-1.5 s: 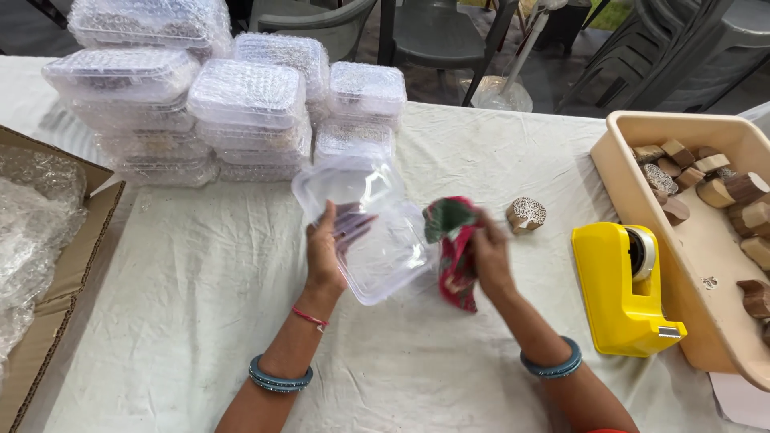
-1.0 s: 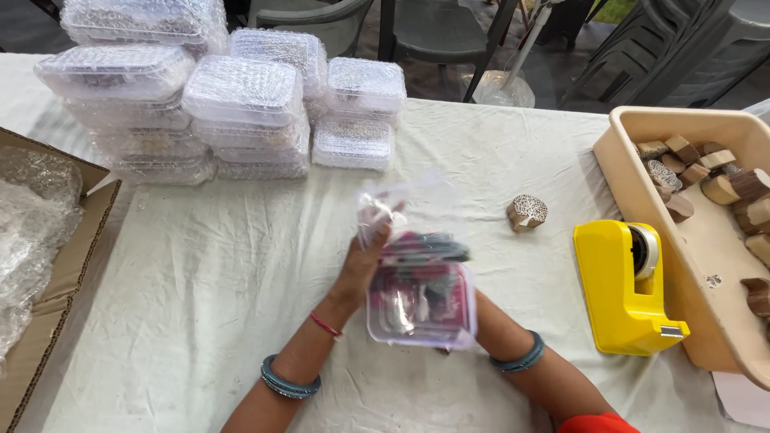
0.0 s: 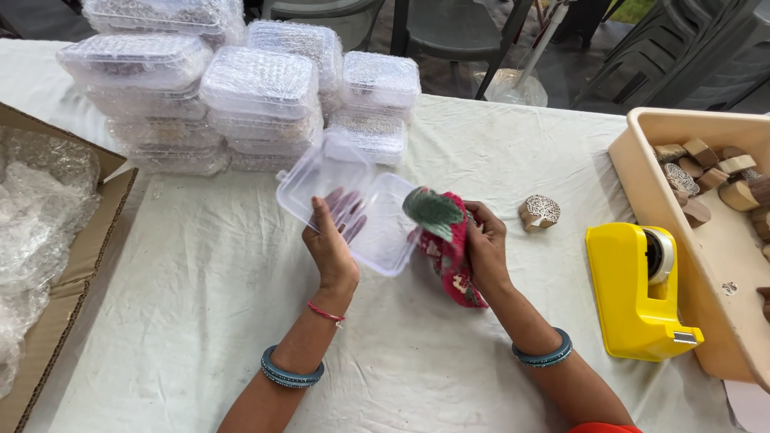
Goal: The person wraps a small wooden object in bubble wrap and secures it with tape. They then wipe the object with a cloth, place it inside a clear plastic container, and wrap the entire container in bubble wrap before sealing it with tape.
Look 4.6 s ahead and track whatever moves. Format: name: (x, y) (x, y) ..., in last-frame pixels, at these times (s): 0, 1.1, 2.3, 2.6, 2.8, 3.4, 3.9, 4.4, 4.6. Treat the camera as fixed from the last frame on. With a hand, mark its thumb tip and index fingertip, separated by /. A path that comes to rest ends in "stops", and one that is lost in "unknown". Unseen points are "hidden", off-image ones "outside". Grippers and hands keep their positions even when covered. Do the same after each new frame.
clear plastic hinged container: (355, 210) (360, 189) (418, 273) (419, 303) (419, 302) (420, 306) (417, 266) stops
red and green patterned cloth: (445, 247) (417, 265) (486, 239) (400, 251) (414, 245) (420, 243) (504, 277) (430, 224) (430, 226)
left hand: (323, 198)/(348, 191) (339, 202)/(350, 180) (412, 248)/(416, 231) (410, 253)/(397, 197) (411, 246)/(390, 189) (405, 256)/(389, 194) (386, 232)/(400, 214) (396, 226)/(406, 229) (398, 241)/(408, 223)
right hand: (460, 215)/(452, 205) (436, 258)/(429, 248) (493, 225)/(488, 213) (405, 259)/(394, 239) (417, 264)/(405, 248) (407, 264)/(392, 249) (504, 266)/(499, 252) (432, 219)/(433, 204) (413, 224)/(413, 210)

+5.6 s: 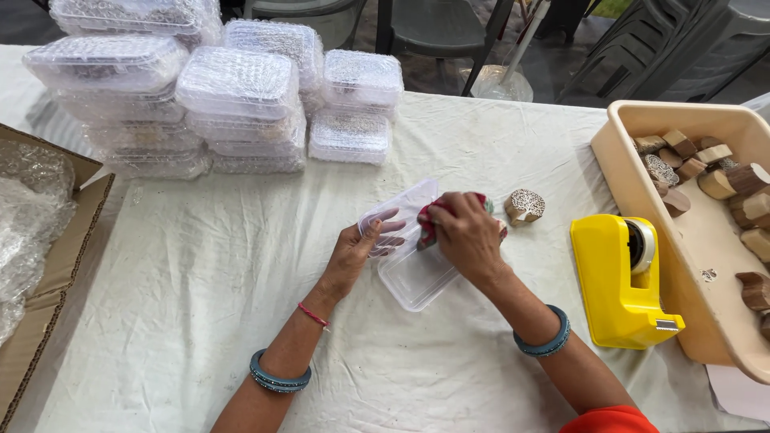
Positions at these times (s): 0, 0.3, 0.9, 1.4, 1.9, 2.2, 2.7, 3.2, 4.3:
clear plastic hinged container: (409, 247) (409, 246) (401, 232) (402, 232) (418, 246) (400, 224) (415, 203) (413, 213) (419, 218)
red and green patterned cloth: (439, 216) (447, 225) (450, 241) (448, 248) (507, 253) (513, 292) (530, 302) stops
wooden block with tree carving: (523, 207) (523, 207) (523, 207) (523, 207) (523, 207) (523, 207) (525, 204) (478, 212) (420, 232)
left hand: (378, 219)/(397, 212) (386, 224)/(401, 212) (391, 227)/(399, 215) (395, 230)/(400, 215) (401, 240)/(414, 218) (379, 197)/(383, 189) (387, 187)/(380, 166) (386, 189)/(388, 177) (390, 194)/(395, 176)
right hand: (430, 223)/(429, 217) (439, 240)/(429, 226) (403, 265)/(400, 253) (412, 272)/(395, 255) (498, 267)/(490, 262) (515, 319)/(495, 284) (529, 229)/(517, 183) (477, 231)/(469, 192) (453, 216)/(473, 174)

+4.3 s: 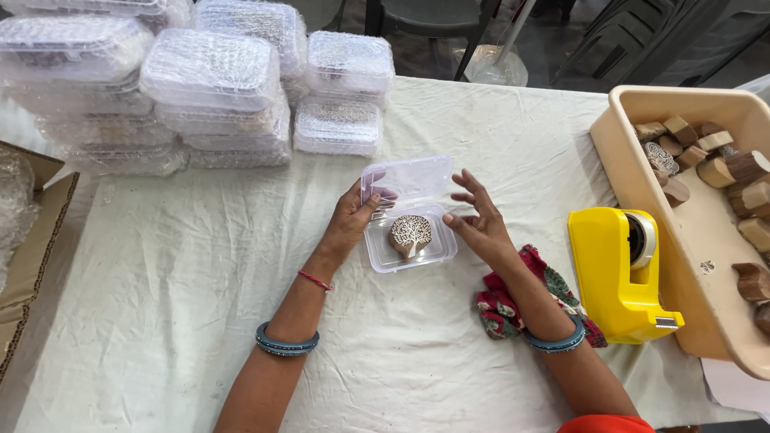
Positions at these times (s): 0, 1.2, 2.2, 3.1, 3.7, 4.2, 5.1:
clear plastic hinged container: (409, 216) (409, 233) (404, 227) stops
wooden block with tree carving: (410, 235) (410, 235) (405, 223) (406, 219) (409, 218) (406, 212) (406, 212)
left hand: (378, 193)/(383, 173) (393, 276)/(389, 211) (386, 269)/(385, 202) (386, 259)/(381, 192) (403, 271)/(395, 217) (295, 310)/(284, 270) outside
right hand: (444, 215)/(465, 170) (436, 236)/(437, 204) (423, 271)/(431, 204) (423, 261)/(435, 199) (416, 254)/(427, 200) (413, 255)/(415, 210) (419, 258)/(418, 216)

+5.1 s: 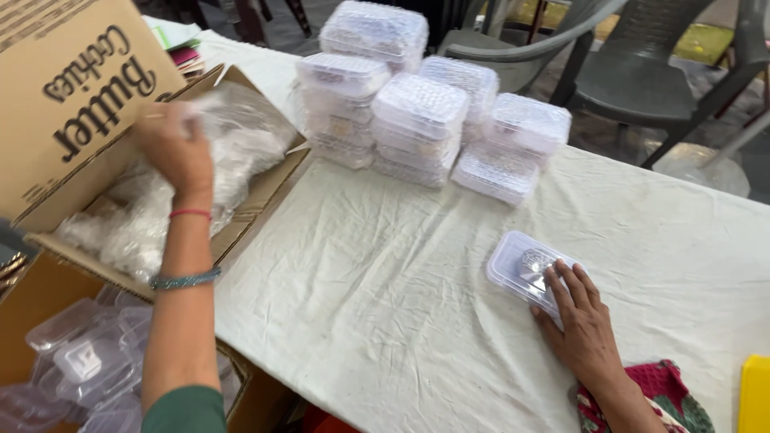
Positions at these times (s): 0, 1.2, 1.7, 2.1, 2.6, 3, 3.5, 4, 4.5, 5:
bubble wrap sheet: (223, 126) (499, 273) (360, 215) (325, 212) (243, 209) (391, 282) (338, 280) (329, 283) (327, 272) (464, 320)
bubble wrap sheet: hidden (468, 327) (442, 288) (445, 311) (456, 298) (425, 269) (387, 176) (246, 183) (259, 161) (259, 161)
left hand: (190, 122)/(184, 114) (516, 237)/(529, 227) (314, 166)/(320, 165) (280, 166)/(285, 168) (174, 189)/(180, 192) (360, 282)/(368, 270) (367, 286)/(368, 271) (376, 299)/(375, 291) (368, 289)/(368, 276) (471, 296)/(487, 295)
right hand: (536, 310)/(551, 270) (518, 318)/(555, 260) (540, 320)/(527, 305) (559, 315)/(544, 306) (573, 319)/(559, 316) (471, 314)/(485, 264) (420, 195)/(400, 177) (225, 188)/(217, 154) (314, 212)/(313, 208) (489, 342)/(487, 248)

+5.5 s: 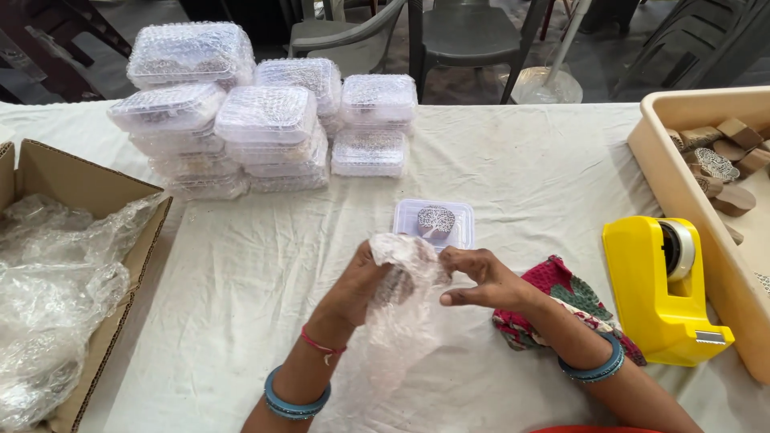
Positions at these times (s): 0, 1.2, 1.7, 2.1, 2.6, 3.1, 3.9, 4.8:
bubble wrap sheet: (391, 307) (424, 294) (425, 305) (421, 308) (425, 287) (432, 292) (454, 294) (443, 274)
left hand: (394, 257)/(413, 250) (345, 246)/(332, 204) (444, 242)/(440, 244) (404, 221)/(403, 229) (400, 213)/(405, 225) (396, 225)/(402, 215) (432, 207)/(429, 204) (400, 235)/(384, 214)
right hand: (444, 305)/(428, 276) (490, 234)/(497, 247) (473, 246)/(476, 212) (471, 256)/(468, 251) (490, 231)/(485, 231) (510, 238)/(502, 229) (541, 220)/(544, 193) (447, 260)/(453, 215)

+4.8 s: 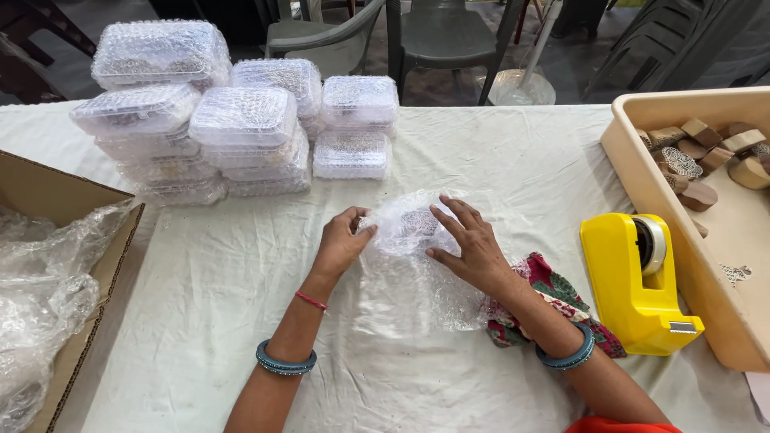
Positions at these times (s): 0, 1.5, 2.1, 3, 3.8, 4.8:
clear plastic hinged container: (411, 229) (411, 229) (411, 229) (418, 229) (417, 228) (416, 245)
wooden block with tree carving: (417, 224) hidden hidden (421, 224) (419, 226) (420, 247)
bubble wrap sheet: (423, 267) (419, 242) (403, 238) (421, 238) (416, 238) (402, 260)
left hand: (380, 230)/(363, 210) (351, 195)/(347, 204) (312, 202)/(301, 196) (402, 268)/(390, 191) (399, 266)/(381, 201) (335, 270)/(335, 258)
right hand: (427, 254)/(432, 208) (403, 227)/(406, 198) (402, 258)/(417, 199) (437, 269)/(448, 194) (447, 267)/(460, 202) (495, 253)/(492, 244)

